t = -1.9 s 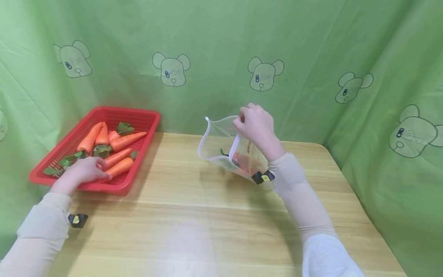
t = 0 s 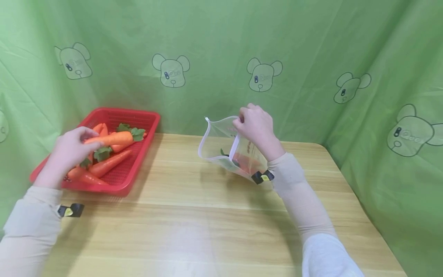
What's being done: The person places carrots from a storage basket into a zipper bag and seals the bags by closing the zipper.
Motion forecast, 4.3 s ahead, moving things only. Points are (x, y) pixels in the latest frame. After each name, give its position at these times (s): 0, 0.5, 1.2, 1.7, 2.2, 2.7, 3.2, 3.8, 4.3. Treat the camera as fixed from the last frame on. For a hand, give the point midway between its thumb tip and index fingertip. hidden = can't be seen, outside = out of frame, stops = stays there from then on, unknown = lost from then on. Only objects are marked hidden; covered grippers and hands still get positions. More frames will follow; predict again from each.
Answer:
orange carrot with green leaves: (113, 139) (127, 130) (155, 125) (175, 128) (194, 137) (200, 142) (205, 137) (207, 145) (209, 147)
left hand: (114, 138) (128, 129) (156, 124) (175, 126) (195, 133) (204, 137) (209, 136) (210, 139) (210, 141)

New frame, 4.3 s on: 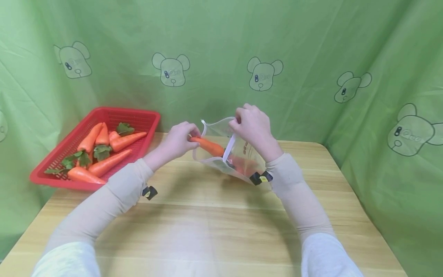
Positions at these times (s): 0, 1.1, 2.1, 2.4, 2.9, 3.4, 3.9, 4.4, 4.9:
orange carrot with green leaves: (210, 147) (224, 151) (226, 152) stops
left hand: (210, 140) (202, 131) (152, 119) (139, 112) (122, 110) (110, 122) (104, 135) (104, 139) (103, 135)

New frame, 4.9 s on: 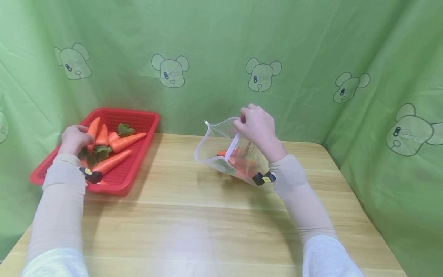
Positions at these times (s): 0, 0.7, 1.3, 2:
orange carrot with green leaves: (91, 132) (94, 119) (104, 104) (141, 99)
left hand: (102, 136) (106, 122) (116, 107) (147, 103)

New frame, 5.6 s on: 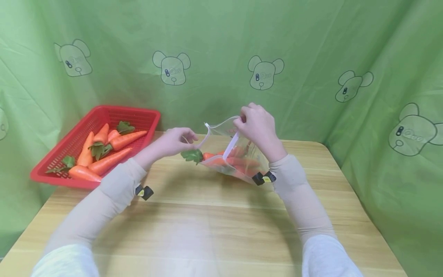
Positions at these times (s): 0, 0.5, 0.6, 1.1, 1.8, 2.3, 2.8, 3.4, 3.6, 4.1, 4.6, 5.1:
clear zipper bag: (235, 154) (235, 154) (235, 154) (235, 154) (234, 154) (238, 151) (244, 145) (252, 147) (249, 147) (247, 148) stops
orange carrot with green leaves: (224, 160) (224, 160) (224, 160) (226, 161) (230, 160) (233, 158) (239, 152) (256, 155) (254, 161) stops
orange carrot with green leaves: (109, 161) (109, 161) (109, 161) (109, 161) (109, 161) (109, 161) (109, 161) (109, 161) (109, 161) (109, 161) (109, 161) (118, 158)
left hand: (208, 144) (195, 153) (194, 156) (202, 154) (215, 145) (204, 137) (182, 129) (156, 126) (151, 131) (146, 138) (142, 148) (144, 151)
right hand: (254, 123) (253, 123) (253, 123) (252, 124) (252, 124) (260, 119) (275, 112) (280, 116) (278, 116) (273, 119) stops

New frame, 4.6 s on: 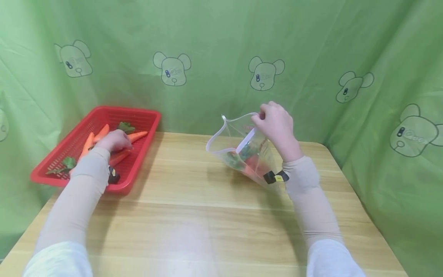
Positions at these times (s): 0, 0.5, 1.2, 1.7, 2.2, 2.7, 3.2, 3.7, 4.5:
orange carrot with green leaves: (117, 158) (118, 159) (118, 158) (117, 154) (116, 143) (118, 133) (125, 121) (124, 108) (152, 94)
left hand: (142, 149) (144, 152) (142, 154) (143, 145) (141, 124) (137, 112) (132, 104) (128, 92) (150, 78)

